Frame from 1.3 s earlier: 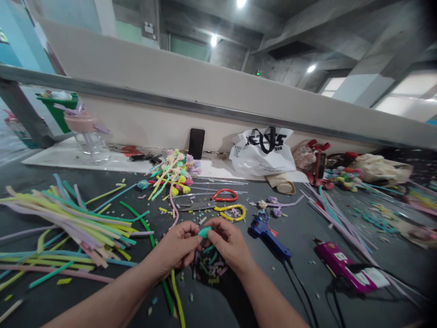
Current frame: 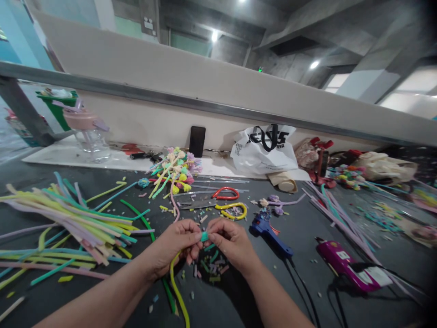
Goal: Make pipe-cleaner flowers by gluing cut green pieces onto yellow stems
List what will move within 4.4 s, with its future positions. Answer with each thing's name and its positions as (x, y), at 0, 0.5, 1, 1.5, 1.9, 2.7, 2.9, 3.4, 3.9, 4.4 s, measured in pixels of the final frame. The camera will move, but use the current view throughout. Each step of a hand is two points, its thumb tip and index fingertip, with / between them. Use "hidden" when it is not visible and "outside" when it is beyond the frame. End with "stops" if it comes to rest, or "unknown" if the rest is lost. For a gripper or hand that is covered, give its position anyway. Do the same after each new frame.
yellow pipe-cleaner stem with green flower head: (172, 273) (170, 278) (173, 278) (179, 273) (179, 277) (168, 277) (168, 278) (169, 275) (167, 277) (165, 279)
left hand: (204, 234)/(200, 237) (203, 232)/(206, 252) (203, 236)/(208, 252) (205, 237)/(207, 246) (210, 249)/(217, 251) (208, 238)/(206, 252) (209, 238)/(208, 254) (209, 241)/(210, 252) (208, 244)/(202, 255) (209, 245)/(200, 254)
right hand: (209, 236)/(211, 238) (211, 241)/(210, 242) (212, 237)/(207, 229) (220, 217)/(220, 220) (220, 220)/(221, 223) (216, 224)/(209, 227) (211, 233)/(209, 231) (211, 235)/(211, 235) (238, 207)/(236, 198) (275, 239)/(271, 223)

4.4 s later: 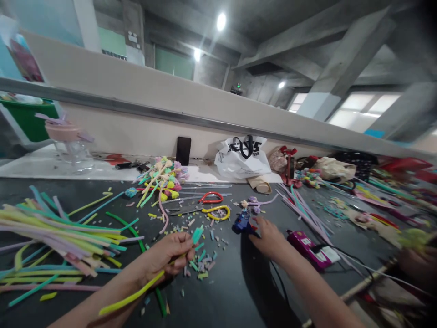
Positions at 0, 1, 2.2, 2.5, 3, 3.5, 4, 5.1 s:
blue hot glue gun: (247, 227) (264, 244) (233, 260) (232, 260) (231, 260) (238, 255) (251, 233) (252, 234)
left hand: (196, 241)/(190, 251) (193, 237)/(188, 248) (196, 235)/(191, 243) (196, 234)/(191, 243) (195, 235)/(190, 245) (193, 234)/(190, 247) (191, 233)/(190, 247) (195, 236)/(190, 249)
right hand: (253, 233)/(250, 220) (261, 248)/(248, 239) (214, 264)/(216, 272) (213, 264)/(218, 279) (212, 266)/(217, 280) (219, 259)/(224, 271) (253, 240)/(256, 228) (217, 235)/(215, 238)

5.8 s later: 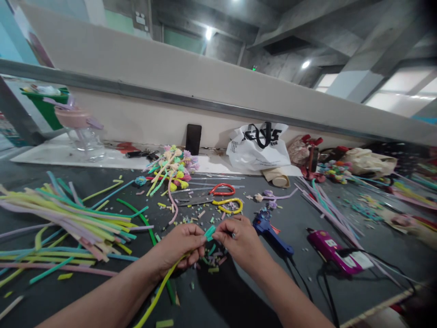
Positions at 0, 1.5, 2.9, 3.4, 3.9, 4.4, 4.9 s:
right hand: (214, 235)/(218, 241) (220, 242)/(214, 231) (216, 235)/(217, 236) (215, 235)/(218, 237) (225, 228)/(219, 224) (216, 232)/(213, 228) (218, 232)/(220, 235)

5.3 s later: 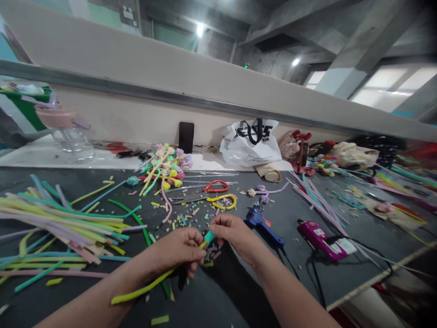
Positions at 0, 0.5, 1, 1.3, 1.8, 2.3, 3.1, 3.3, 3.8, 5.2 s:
yellow pipe-cleaner stem with green flower head: (166, 274) (164, 267) (172, 286) (170, 277) (168, 271) (158, 263) (163, 260) (162, 260) (164, 264) (165, 266)
blue hot glue gun: (262, 226) (262, 226) (262, 226) (262, 226) (262, 226) (262, 226) (271, 215) (289, 219) (245, 252) (244, 255)
left hand: (207, 252)/(203, 249) (204, 241)/(204, 251) (210, 251)/(212, 246) (210, 251)/(210, 243) (208, 245)/(206, 243) (197, 224)/(198, 232) (197, 225)/(198, 231) (198, 225)/(198, 233) (200, 228)/(199, 230) (200, 231)/(200, 235)
right hand: (209, 227)/(211, 231) (214, 232)/(212, 227) (215, 235)/(211, 233) (211, 234)/(209, 230) (230, 215)/(229, 224) (235, 231)/(230, 231) (271, 221)/(268, 217) (291, 220)/(272, 216) (233, 263)/(227, 262) (225, 264)/(231, 276)

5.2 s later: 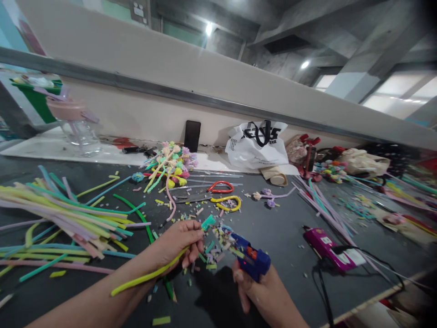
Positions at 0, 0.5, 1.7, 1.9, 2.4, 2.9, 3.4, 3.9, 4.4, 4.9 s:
yellow pipe-cleaner stem with green flower head: (169, 266) (166, 261) (164, 257) (166, 255) (165, 257) (167, 259) (166, 266) (167, 268) (170, 272) (171, 273)
blue hot glue gun: (251, 261) (255, 240) (266, 242) stops
short green pipe-cleaner piece: hidden hidden (204, 233) (202, 236) (202, 237) (207, 234) (209, 221) (208, 225) hidden hidden
left hand: (206, 232)/(204, 236) (202, 226)/(202, 235) (197, 217)/(197, 223) (198, 217)/(197, 222) (199, 219)/(198, 223) (203, 223)/(203, 228) (208, 231)/(206, 233) (205, 237)/(208, 237) (211, 232)/(206, 241) (211, 235)/(207, 242)
right hand: (231, 268)/(236, 281) (251, 252)/(255, 243) (216, 234)/(210, 236) (213, 236)/(208, 239) (212, 236)/(207, 240) (217, 233)/(212, 238) (226, 230)/(217, 235) (225, 233)/(216, 237) (224, 235)/(216, 239) (218, 229)/(215, 225)

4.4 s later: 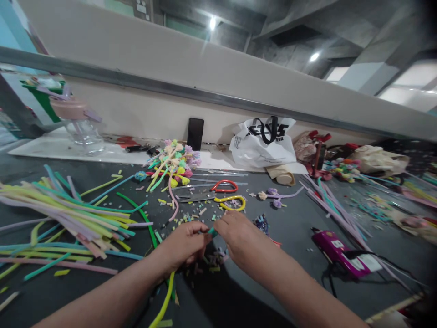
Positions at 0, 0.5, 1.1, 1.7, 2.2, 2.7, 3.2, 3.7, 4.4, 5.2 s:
yellow pipe-cleaner stem with green flower head: (172, 275) (173, 276) (171, 272) (170, 270) (173, 272) (170, 272) (174, 279) (173, 281) (173, 282) (167, 301)
left hand: (214, 234)/(209, 243) (214, 237)/(210, 244) (209, 230)/(208, 244) (209, 230)/(205, 230) (211, 233)/(206, 233) (208, 228)/(206, 228) (210, 237)/(207, 230) (211, 239)/(208, 235) (209, 240)/(207, 239) (205, 244)/(212, 243)
right hand: (227, 238)/(219, 241) (221, 231)/(219, 227) (217, 234)/(215, 230) (216, 234)/(213, 229) (215, 235)/(215, 233) (215, 232)/(217, 224) (219, 230)/(220, 227) (216, 234)/(216, 232) stops

